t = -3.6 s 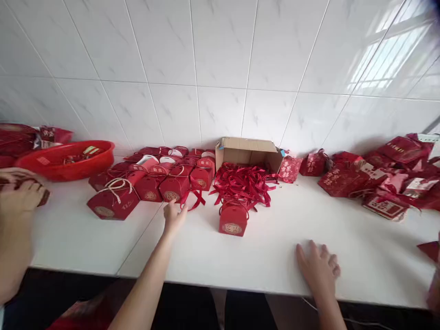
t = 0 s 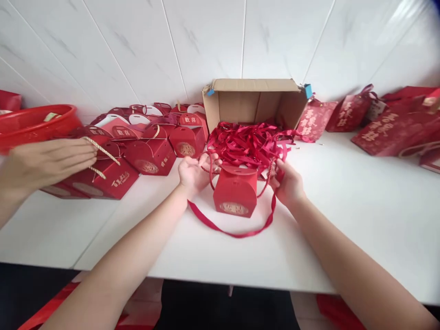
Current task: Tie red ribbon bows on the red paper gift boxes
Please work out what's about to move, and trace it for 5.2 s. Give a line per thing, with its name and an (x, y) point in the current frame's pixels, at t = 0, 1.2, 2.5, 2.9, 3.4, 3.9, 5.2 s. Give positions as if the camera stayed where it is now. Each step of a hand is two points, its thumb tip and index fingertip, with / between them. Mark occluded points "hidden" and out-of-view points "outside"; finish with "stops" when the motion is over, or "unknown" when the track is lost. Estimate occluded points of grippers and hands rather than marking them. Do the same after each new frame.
red paper gift box with cord handles: (236, 190) (236, 190) (236, 190) (236, 190) (236, 190) (238, 191) (235, 203)
red satin ribbon: (237, 235) (250, 216) (251, 220) (250, 219) (259, 239) (261, 249) (255, 274)
left hand: (200, 153)/(201, 166) (207, 164)/(204, 155) unknown
right hand: (277, 157)/(277, 168) (308, 169)/(301, 165) (308, 172)/(301, 167) (306, 169)/(300, 165) (333, 201)/(330, 191) (310, 228)/(305, 219) (263, 209)/(250, 207)

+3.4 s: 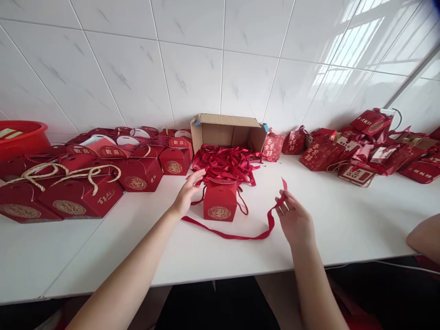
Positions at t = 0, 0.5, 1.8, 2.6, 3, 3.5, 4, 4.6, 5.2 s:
red paper gift box with cord handles: (220, 201) (223, 199) (222, 205) (225, 204) (223, 192) (223, 197) (218, 196) (217, 196) (214, 194)
red satin ribbon: (241, 237) (243, 243) (238, 249) (242, 247) (236, 228) (248, 162) (224, 208) (225, 208) (218, 198)
left hand: (200, 187)/(206, 172) (212, 194)/(213, 174) (215, 198)/(223, 183) (221, 186)/(227, 191) (222, 152)/(225, 151) (210, 187)/(208, 192) (204, 174)/(202, 179) (208, 170)/(201, 178) (175, 132)/(168, 121)
right hand: (287, 200)/(284, 193) (275, 221)/(272, 215) (241, 204)/(233, 206) (243, 202)/(234, 204) (233, 160)/(230, 160) (288, 129)/(288, 121) (220, 173)/(224, 174) (216, 177)/(218, 177) (227, 192)/(239, 192)

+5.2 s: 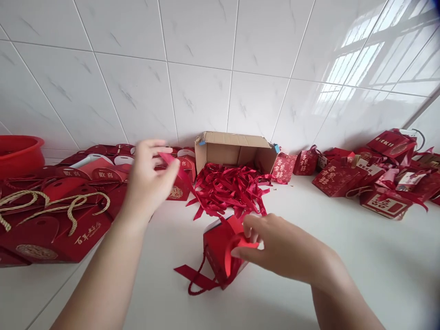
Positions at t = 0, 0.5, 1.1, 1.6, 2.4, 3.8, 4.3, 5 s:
red paper gift box with cord handles: (224, 251) (218, 252) (215, 258) stops
red satin ribbon: (228, 252) (231, 245) (232, 225) (233, 225) (229, 224) (222, 228) (221, 233) (217, 239)
left hand: (177, 162)/(170, 149) (206, 221)/(206, 225) (195, 223)/(193, 223) (192, 217)/(163, 217) (164, 162)/(185, 182) (192, 169)/(190, 172) (178, 168)/(179, 168) (188, 174)/(187, 180)
right hand: (241, 244)/(256, 244) (233, 244)/(235, 234) (257, 228)/(247, 225) (272, 225)/(269, 228) (270, 204)/(264, 200) (274, 178)/(273, 188) (276, 175)/(276, 185) (280, 176)/(276, 182)

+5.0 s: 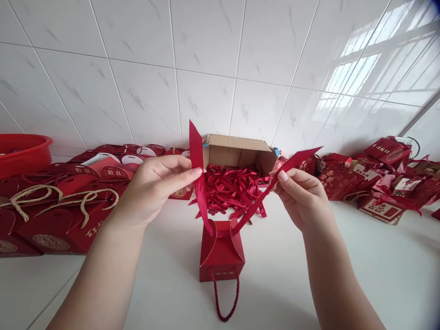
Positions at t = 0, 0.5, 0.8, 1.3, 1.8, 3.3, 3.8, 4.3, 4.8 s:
red paper gift box with cord handles: (221, 252) (221, 252) (221, 252) (221, 252) (221, 252) (221, 252) (221, 252) (221, 252) (227, 266)
red satin ribbon: (223, 228) (223, 227) (223, 227) (225, 228) (240, 194) (232, 198) (225, 238) (223, 239) (225, 244)
left hand: (199, 171)/(197, 176) (200, 167)/(203, 166) (196, 165)/(198, 163) (199, 165)/(199, 168) (228, 195)/(229, 201) (216, 183)/(218, 179) (154, 239)/(157, 237) (215, 243)/(205, 233) (207, 239)/(185, 245)
right hand: (279, 175)/(276, 180) (279, 174)/(277, 186) (273, 176)/(272, 188) (279, 174)/(277, 184) (256, 186)/(251, 193) (260, 193)/(248, 183) (300, 246)/(299, 251) (238, 237)/(242, 243) (247, 242)/(258, 253)

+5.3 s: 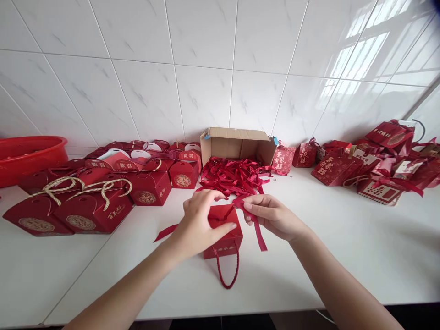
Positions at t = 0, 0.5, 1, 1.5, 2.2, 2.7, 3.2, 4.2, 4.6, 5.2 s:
red paper gift box with cord handles: (223, 232) (222, 233) (218, 235) (218, 235) (218, 235) (218, 235) (214, 238) (219, 243) stops
red satin ribbon: (234, 210) (224, 211) (222, 214) (221, 211) (216, 213) (217, 213) (220, 216) (218, 225) (211, 227) (210, 229)
left hand: (228, 219)/(222, 200) (212, 211)/(209, 202) (206, 215)/(194, 235) (223, 191)/(228, 196) (215, 217)/(211, 221) (210, 214)/(211, 219) (216, 216)/(216, 211) (211, 219)/(218, 222) (206, 216)/(211, 220) (212, 216)/(208, 228)
right hand: (246, 206)/(248, 216) (224, 211)/(222, 218) (222, 212)/(220, 219) (217, 214)/(230, 228) (220, 213)/(219, 212) (220, 215)/(217, 221) (220, 212)/(215, 219) (228, 218)/(219, 209) (238, 227)/(211, 225) (233, 230)/(209, 233)

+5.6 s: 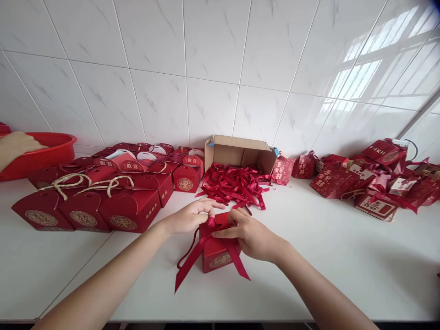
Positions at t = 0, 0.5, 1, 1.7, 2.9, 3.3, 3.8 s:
red satin ribbon: (212, 229) (214, 230) (221, 231) (221, 232) (221, 234) (217, 235) (217, 235)
left hand: (208, 219)/(208, 226) (222, 226)/(215, 224) (225, 229)/(207, 226) (220, 230)/(220, 227) (225, 234)/(213, 233) (214, 211)/(214, 218) (196, 194)/(197, 206)
right hand: (231, 237)/(212, 237) (234, 236)/(212, 242) (237, 226)/(240, 226) (232, 239)/(228, 227) (238, 225)/(240, 231) (243, 219)/(240, 225) (236, 273)/(231, 209)

